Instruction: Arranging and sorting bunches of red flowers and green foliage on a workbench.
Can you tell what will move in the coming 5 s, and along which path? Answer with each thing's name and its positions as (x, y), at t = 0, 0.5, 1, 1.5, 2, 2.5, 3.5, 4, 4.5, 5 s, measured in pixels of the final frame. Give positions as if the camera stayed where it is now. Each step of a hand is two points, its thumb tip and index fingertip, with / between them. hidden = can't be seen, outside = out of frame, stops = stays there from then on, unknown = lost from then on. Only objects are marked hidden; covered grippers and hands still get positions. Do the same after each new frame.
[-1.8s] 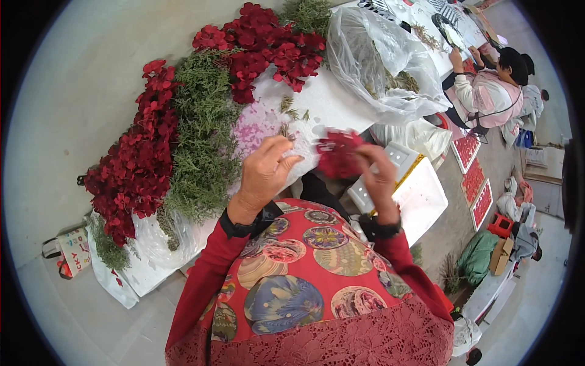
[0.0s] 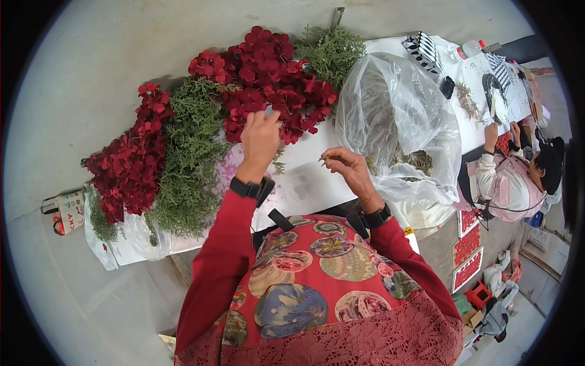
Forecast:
red flower bunch: hidden (277, 109) (283, 107) (295, 159) (296, 164) (297, 171) (295, 179) (299, 178) (302, 180) (317, 156)
left hand: (279, 124)/(279, 117) (274, 113)/(277, 106) (281, 112)/(279, 108) (291, 153)/(287, 149) (290, 158)/(288, 154) (292, 162)/(288, 158) (287, 164)/(284, 160) (289, 164)/(288, 158) (300, 164)/(300, 158) (280, 127)/(275, 122)
right hand: (326, 164)/(322, 157) (333, 148)/(328, 141) (335, 147)/(329, 139) (313, 148)/(308, 139) (307, 154)/(302, 145) (308, 156)/(304, 148) (305, 163)/(299, 156) (306, 161)/(301, 155) (318, 169)/(314, 164) (333, 158)/(334, 153)

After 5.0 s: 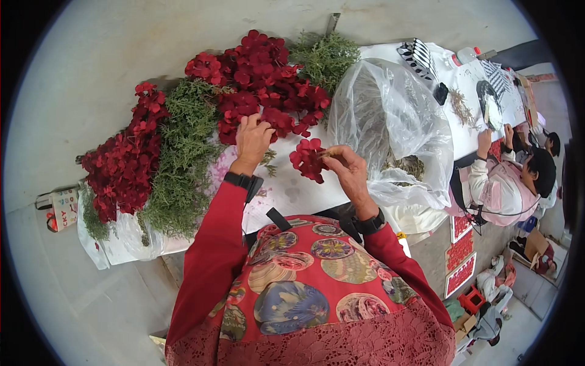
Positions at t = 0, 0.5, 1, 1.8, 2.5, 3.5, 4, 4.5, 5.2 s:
red flower bunch: (308, 159) (273, 167) (237, 199) (225, 226) (228, 229) (223, 234) (228, 231) (341, 261) hidden
left hand: (273, 130)/(268, 125) (267, 174)/(264, 169) (236, 204)/(233, 199) (225, 231)/(224, 227) (227, 233)/(227, 230) (226, 236)/(225, 234) (232, 233)/(232, 231) (260, 228)/(259, 220) (243, 138)/(234, 123)
right hand: (325, 161)/(325, 156) (284, 166)/(285, 160) (247, 200)/(247, 193) (236, 230)/(234, 224) (237, 233)/(237, 227) (232, 239)/(230, 236) (235, 239)/(233, 236) (351, 268)/(353, 265) (308, 164)/(316, 147)

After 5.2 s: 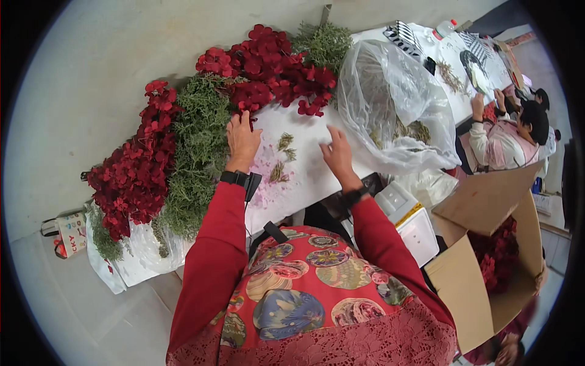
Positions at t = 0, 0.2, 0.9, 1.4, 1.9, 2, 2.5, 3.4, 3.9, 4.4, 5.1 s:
small red flower sprig: (312, 106) (309, 103) (269, 169) (253, 186) (237, 168) (234, 172) stops
large cardboard box: (489, 256) (489, 256) (489, 256) (489, 256) (489, 256) (489, 256) (461, 215) (446, 162) (180, 43) (79, 202) (86, 199)
left hand: (258, 128)/(248, 114) (269, 146)/(262, 131) (269, 186)/(254, 162) (245, 207)/(241, 200) (252, 185)/(239, 168) (305, 239)/(302, 217) (402, 270)/(426, 246) (397, 317)/(383, 311) (114, 250)/(125, 243) (133, 216)/(131, 200) (130, 217)/(128, 202)
right hand: (323, 145)/(329, 128) (312, 115)/(315, 98) (282, 178)/(277, 183) (264, 203)/(257, 203) (332, 234)/(328, 227) (357, 250)/(354, 241) (405, 243)/(402, 238) (389, 204)/(385, 188) (432, 295)/(463, 221) (50, 246)/(34, 234) (70, 297)/(54, 302)

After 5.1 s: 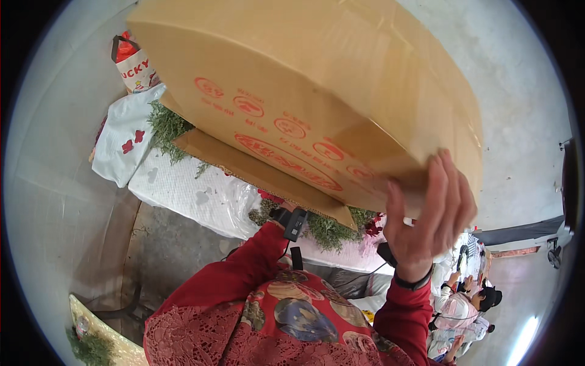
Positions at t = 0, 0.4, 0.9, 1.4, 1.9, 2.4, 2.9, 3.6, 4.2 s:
large cardboard box: (320, 110) (354, 107) (415, 125) (464, 152) (487, 203) (450, 270) (448, 321) (477, 324) (477, 324)
left hand: (286, 164)/(305, 156) (299, 147)/(320, 136) (334, 136)/(354, 125) (390, 149)/(403, 144) (478, 218)/(465, 215) (436, 320)/(442, 306) (423, 352)/(430, 343) (379, 282)/(380, 279) (347, 258)/(346, 253)
right hand: (407, 177)/(444, 155) (465, 194)/(499, 187) (511, 221)/(532, 224) (509, 276)/(521, 279) (474, 278)/(478, 272) (427, 348)/(432, 345) outside/(407, 365) (399, 295)/(399, 291) (417, 263)/(420, 260)

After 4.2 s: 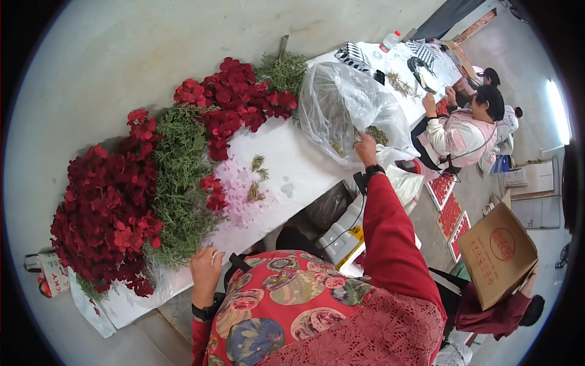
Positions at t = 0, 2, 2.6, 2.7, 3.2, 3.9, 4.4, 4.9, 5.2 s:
handful of small olive-green stems: hidden (350, 105) (372, 107) (357, 112) (262, 155) stops
left hand: (221, 255)/(214, 253) (263, 216)/(257, 213) (266, 217)/(259, 215) (265, 218)/(257, 216) (241, 236)/(234, 235) (271, 166)/(262, 146) (268, 168)/(261, 155) (280, 155)/(279, 150) (272, 166)/(266, 162)
right hand: (355, 140)/(357, 133) (349, 106)/(345, 94) (369, 111)/(367, 103) (354, 117)/(351, 109) (270, 169)/(256, 163) (275, 166)/(265, 163) (288, 159)/(276, 147) (289, 157)/(275, 138) (336, 137)/(332, 130)

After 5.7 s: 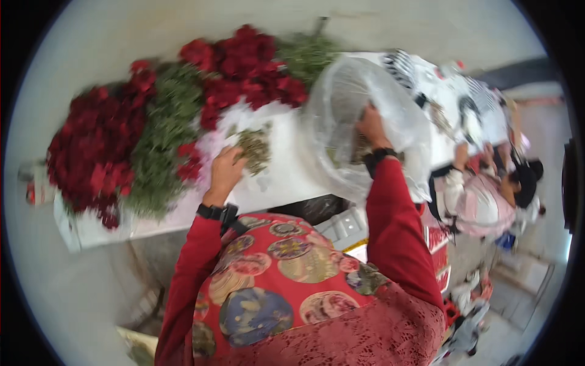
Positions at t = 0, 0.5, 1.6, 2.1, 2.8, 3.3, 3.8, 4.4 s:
small red flower sprig: (188, 162) (188, 162) (171, 157) (169, 183) (196, 175) (232, 167) (181, 200) (181, 176)
single olive-green stem piece: hidden hidden hidden hidden (242, 121) (252, 126) (234, 133) (206, 146)
left hand: (245, 161)/(240, 151) (189, 183)/(178, 176) (172, 167)/(168, 165) (167, 188)/(162, 182) (190, 172)/(187, 166) (231, 159)/(230, 156) (182, 201)/(178, 196) (174, 181)/(172, 173)
right hand: (360, 120)/(363, 103) (385, 121)/(387, 110) (292, 150)/(290, 137) (280, 121)/(286, 119) (244, 129)/(243, 119) (253, 134)/(250, 130) (227, 126)/(228, 122) (212, 145)/(211, 146)

